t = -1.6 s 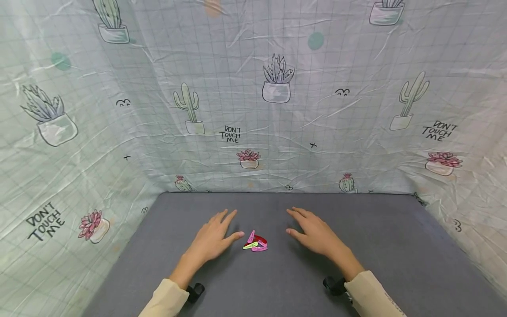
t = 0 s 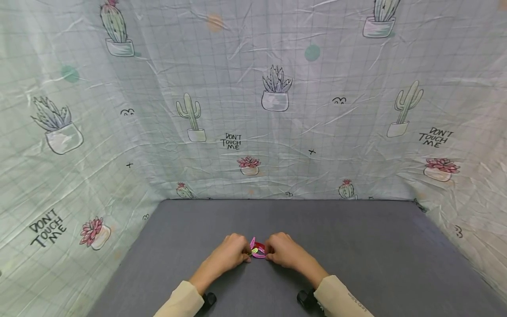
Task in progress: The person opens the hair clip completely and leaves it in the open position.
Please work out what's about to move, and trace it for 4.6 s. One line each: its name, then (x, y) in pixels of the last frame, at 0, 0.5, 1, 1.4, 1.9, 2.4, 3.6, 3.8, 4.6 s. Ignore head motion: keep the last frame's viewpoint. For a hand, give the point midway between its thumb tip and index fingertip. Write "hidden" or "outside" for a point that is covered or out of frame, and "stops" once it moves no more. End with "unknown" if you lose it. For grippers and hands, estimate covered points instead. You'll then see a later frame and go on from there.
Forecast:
pink snap hair clip: (259, 256) (260, 257) (262, 254) (272, 248) (289, 245) stops
left hand: (247, 261) (252, 260) (255, 255) (265, 248) (283, 246) stops
right hand: (264, 258) (266, 260) (267, 257) (277, 251) (295, 246) stops

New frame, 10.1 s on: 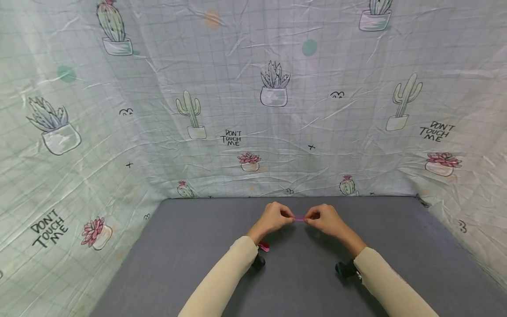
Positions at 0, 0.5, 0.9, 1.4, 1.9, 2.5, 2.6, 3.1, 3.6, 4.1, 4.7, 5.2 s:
pink snap hair clip: hidden hidden hidden hidden hidden (253, 241) (253, 241) (253, 241) (253, 241) (252, 240) (252, 233) (263, 225)
left hand: (293, 221) (292, 227) (291, 229) (291, 230) (288, 227) (263, 224) (260, 224) (251, 235) (249, 245) (247, 246) (246, 236) (257, 229)
right hand: (304, 221) (304, 227) (303, 229) (303, 231) (301, 225) (273, 231) (269, 232) (259, 236) (255, 237) (254, 238) (256, 231) (268, 226)

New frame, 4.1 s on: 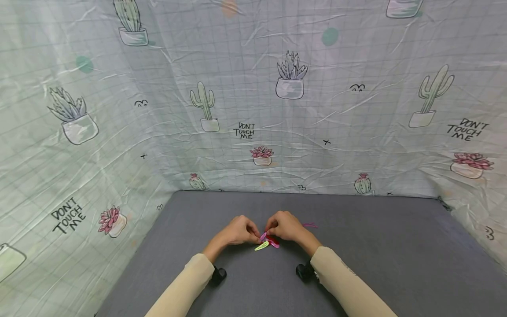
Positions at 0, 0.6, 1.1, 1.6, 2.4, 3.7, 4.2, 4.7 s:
pink snap hair clip: (263, 236) (263, 229) (275, 222) (297, 236) (301, 246) stops
left hand: (258, 242) (257, 232) (268, 225) (290, 238) (294, 248) (295, 252) stops
right hand: (265, 234) (267, 227) (280, 222) (302, 239) (305, 250) (307, 254) stops

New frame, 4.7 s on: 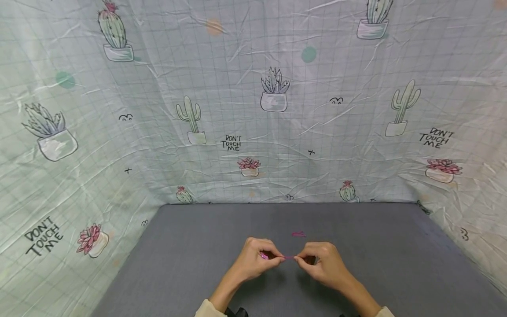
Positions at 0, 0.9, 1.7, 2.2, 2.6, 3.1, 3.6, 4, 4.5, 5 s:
pink snap hair clip: (289, 257) (290, 258) (290, 256) (290, 254) (288, 253) (289, 253) (292, 252) (298, 244) stops
left hand: (283, 261) (285, 262) (283, 260) (283, 258) (282, 259) (282, 259) (284, 257) (289, 248) (293, 243) (293, 244)
right hand: (294, 262) (294, 263) (294, 263) (294, 261) (294, 257) (294, 259) (298, 257) (304, 250) (308, 245) (307, 246)

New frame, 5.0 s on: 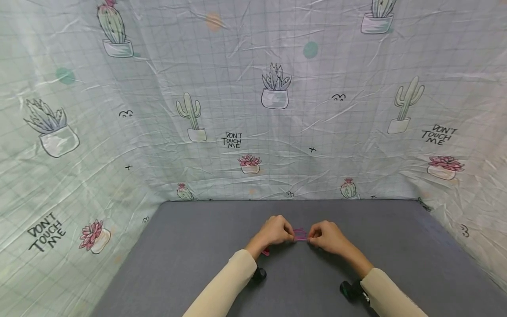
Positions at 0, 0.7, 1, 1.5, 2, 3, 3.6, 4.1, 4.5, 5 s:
dark red snap hair clip: hidden hidden hidden (263, 247) (263, 247) (263, 245) (262, 246) (263, 242) (271, 240) (284, 246)
left hand: (293, 241) (294, 242) (293, 242) (283, 237) (263, 238) (256, 245) (254, 245) (257, 240) (265, 240) (277, 247)
right hand: (307, 242) (307, 243) (307, 242) (300, 235) (276, 237) (264, 250) (265, 249) (267, 244) (275, 241) (288, 247)

